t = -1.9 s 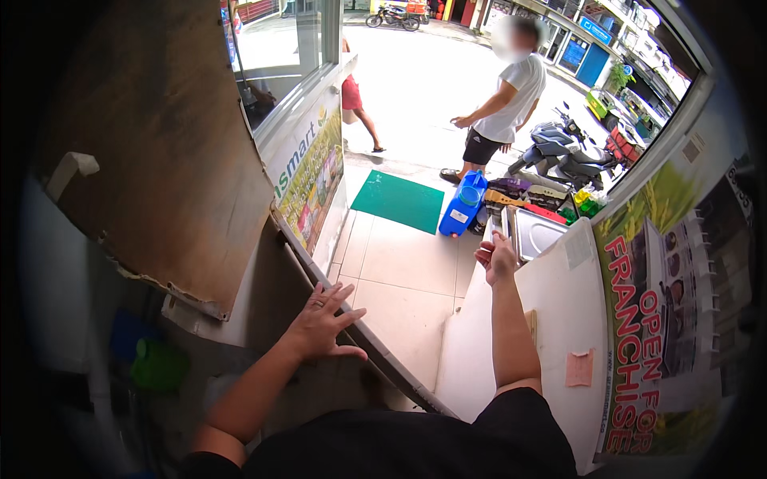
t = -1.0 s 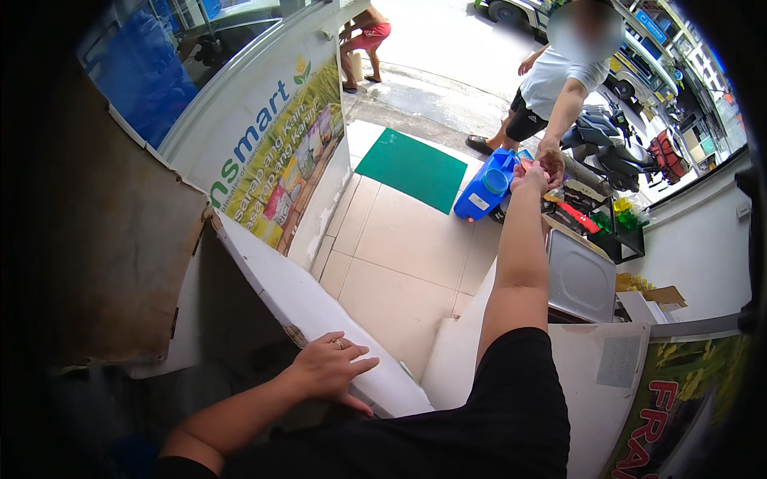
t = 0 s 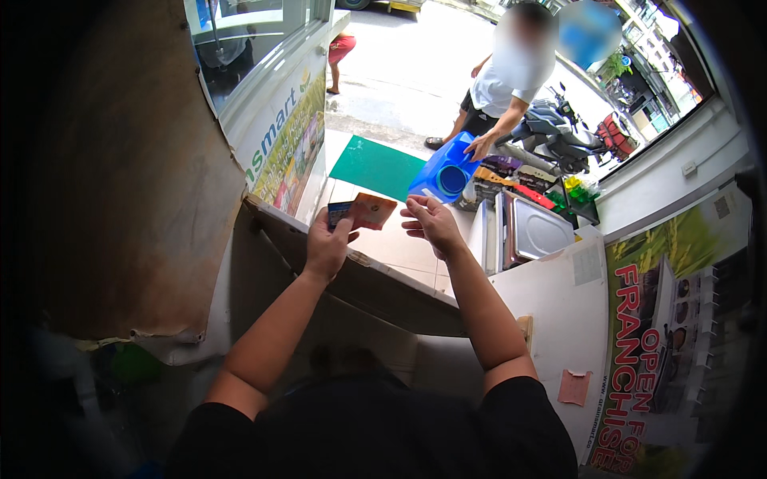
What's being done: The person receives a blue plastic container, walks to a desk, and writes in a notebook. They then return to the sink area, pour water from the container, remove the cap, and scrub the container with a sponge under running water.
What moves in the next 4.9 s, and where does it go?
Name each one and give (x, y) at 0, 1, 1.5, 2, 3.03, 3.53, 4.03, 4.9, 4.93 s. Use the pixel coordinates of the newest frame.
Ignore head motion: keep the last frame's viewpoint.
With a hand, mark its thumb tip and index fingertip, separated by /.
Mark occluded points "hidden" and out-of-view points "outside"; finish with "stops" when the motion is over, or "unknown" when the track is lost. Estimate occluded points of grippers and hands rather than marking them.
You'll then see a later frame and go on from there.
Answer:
blue plastic water container with green-rimmed cap: (443, 171) (453, 126) (250, 314) (121, 355) (169, 364) hidden hidden (178, 396) (178, 396)
orange banknote: (373, 211) (267, 393) outside outside outside hidden hidden outside outside
small blue card: (340, 214) (249, 394) outside outside outside hidden outside outside outside
left hand: (349, 215)/(351, 210) (263, 392)/(242, 383) outside outside outside outside outside outside outside
right hand: (408, 205)/(407, 201) (522, 71)/(514, 60) unknown

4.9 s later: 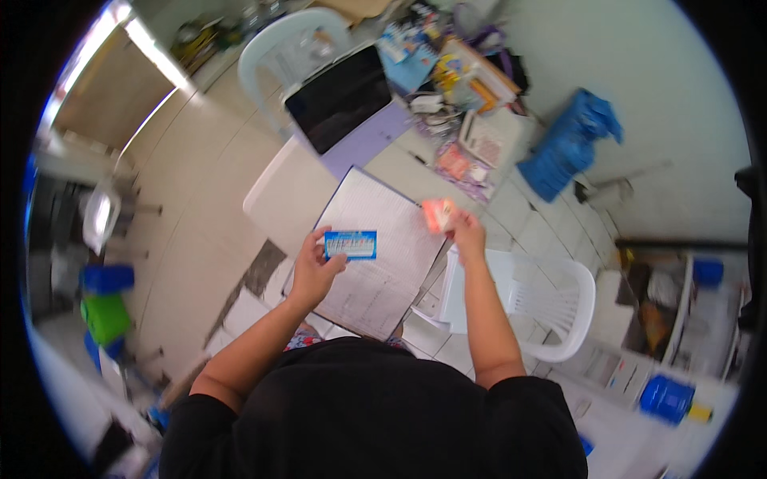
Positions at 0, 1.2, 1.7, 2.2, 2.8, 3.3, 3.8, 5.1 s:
orange banknote: (439, 216) (430, 167) stops
small blue card: (351, 244) (356, 251) (352, 229) (344, 259) (350, 277) (348, 285) (346, 292) (348, 293)
left hand: (341, 258)/(327, 230) (353, 263)/(346, 259) (352, 241)/(344, 237) (349, 267)/(336, 266) (358, 280)/(345, 283) (357, 288)/(344, 292) (355, 294)/(342, 299) (358, 297)/(346, 300)
right hand: (454, 214)/(450, 219) (507, 170)/(497, 177) (491, 232)/(491, 235) (468, 122)/(466, 119) (447, 113)/(441, 107) (449, 109)/(446, 110) (444, 106)/(441, 109) (444, 101)/(437, 106)

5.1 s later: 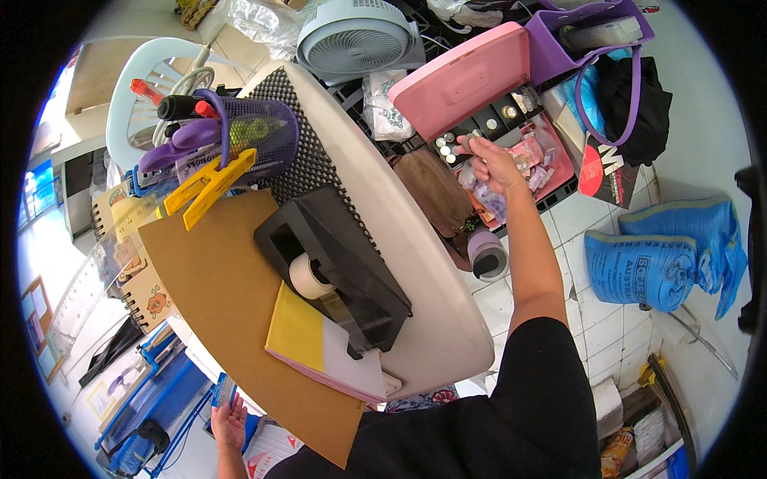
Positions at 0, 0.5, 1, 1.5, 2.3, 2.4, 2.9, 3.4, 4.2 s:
small blue card: (224, 392) (216, 390) (214, 393) (212, 391) (212, 384) (212, 377) (225, 376) (211, 360) (212, 346)
handful of coins: (476, 152) (477, 160) (476, 166) (475, 173) (546, 206) (559, 213) (269, 444) (248, 408) (226, 361)
clear ballpoint pen: (243, 342) (243, 342) (243, 342) (243, 342) (243, 342) (243, 342) (243, 342) (243, 342) (213, 358)
left hand: (224, 403)/(224, 393) (216, 401)/(215, 392) (214, 406)/(213, 396) (212, 404)/(211, 397) (213, 396)/(213, 386) (213, 391)/(213, 381) (225, 384)/(226, 377) (213, 366)/(215, 362) (215, 350)/(202, 337)
right hand: (473, 139)/(460, 141) (469, 136)/(457, 140) (457, 167)/(459, 158) (470, 150)/(465, 162) (504, 159)/(506, 167) (561, 173)/(557, 184) (260, 411)/(277, 419) (235, 340)/(233, 327) (191, 333)/(204, 336)

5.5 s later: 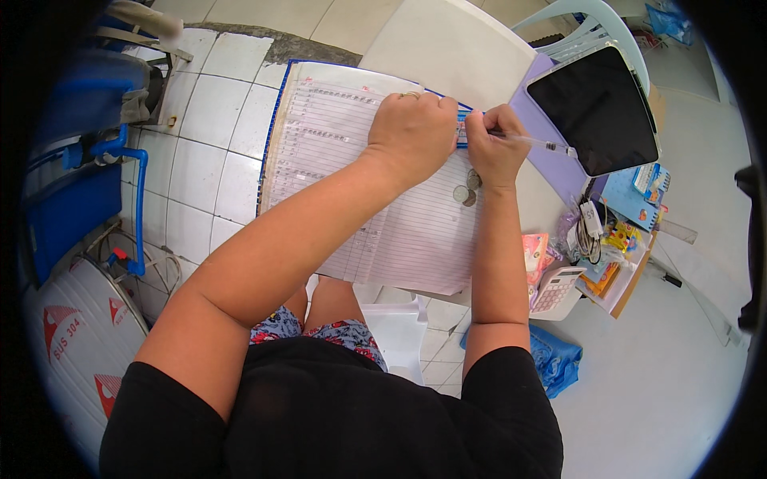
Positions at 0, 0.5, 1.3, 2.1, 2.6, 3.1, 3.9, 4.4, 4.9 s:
clear ballpoint pen: (527, 140) (528, 141) (530, 139) (537, 145) (520, 267) (518, 216) (527, 145) (548, 146) (550, 199)
left hand: (450, 138)/(438, 119) (450, 136)/(437, 119) (451, 137)/(437, 119) (452, 137)/(436, 120) (439, 133)/(424, 108) (437, 134)/(430, 106) (445, 141)/(436, 117) (443, 141)/(435, 121) (427, 126)/(424, 118)
right hand: (476, 112)/(485, 131) (477, 112)/(487, 131) (477, 111)/(487, 130) (485, 105)/(490, 126) (516, 222)/(521, 212) (505, 165)/(510, 155) (482, 114)/(491, 136) (499, 113)/(506, 132) (479, 189)/(504, 161)

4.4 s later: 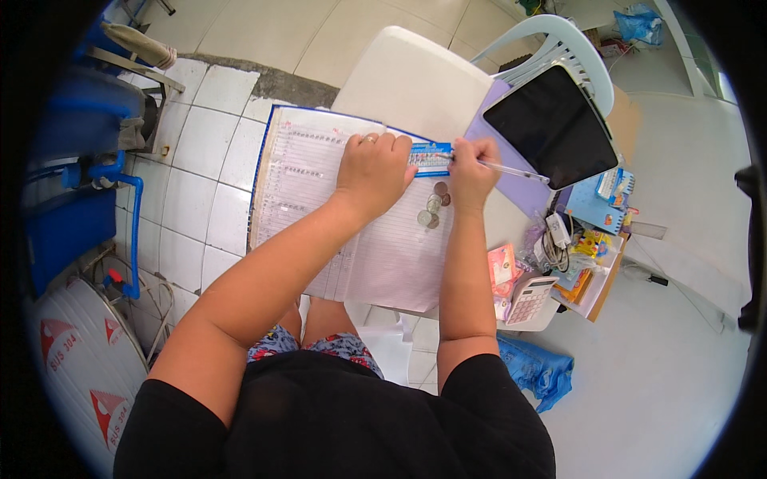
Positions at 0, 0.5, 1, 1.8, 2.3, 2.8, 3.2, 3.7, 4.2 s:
small blue card: (429, 159) (428, 180) (148, 95) outside outside outside outside outside hidden
handful of coins: (434, 205) (434, 205) (435, 220) (437, 242) (429, 230) (431, 243) (432, 256) (466, 62) outside
clear ballpoint pen: (501, 168) (508, 215) (508, 215) (508, 215) (508, 215) (508, 215) (508, 215) (508, 215) hidden
left hand: (410, 171)/(402, 155) (388, 162)/(387, 154) (222, 105)/(234, 93) (203, 10)/(209, 10) outside outside outside outside unknown
right hand: (460, 142)/(467, 158) (446, 212)/(467, 185) (434, 214)/(438, 203) (451, 240)/(447, 239) (413, 232)/(419, 241) (434, 271)/(436, 267) (453, 249)/(436, 256) (418, 232)/(417, 242) outside

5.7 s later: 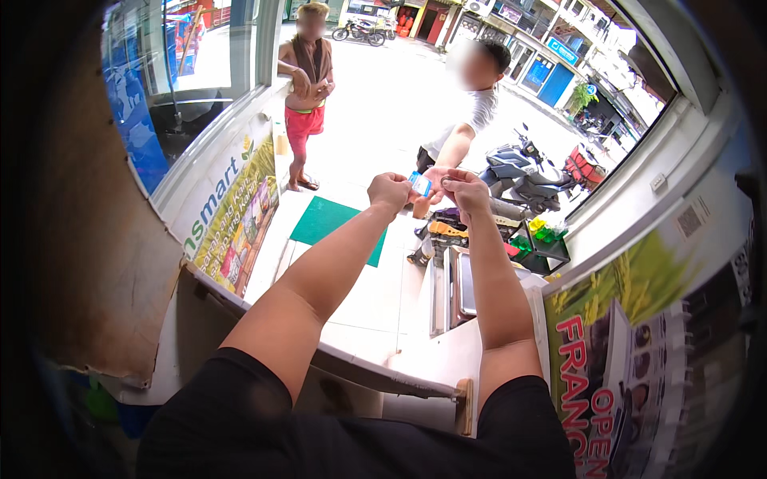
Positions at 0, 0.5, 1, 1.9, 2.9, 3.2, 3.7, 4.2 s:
blue plastic water container with green-rimmed cap: (140, 416) (140, 416) (140, 416) (140, 416) (135, 407) (141, 407) (62, 341) hidden
small blue card: (419, 184) (423, 188) (410, 169) hidden hidden hidden hidden hidden
left hand: (408, 183)/(408, 184) (411, 197)/(397, 190) (244, 372)/(247, 370) unknown
right hand: (445, 181)/(446, 173) (425, 190)/(423, 189) (423, 177)/(422, 169) outside (133, 417)/(145, 411) (138, 410)/(148, 411) (60, 338)/(66, 347) unknown

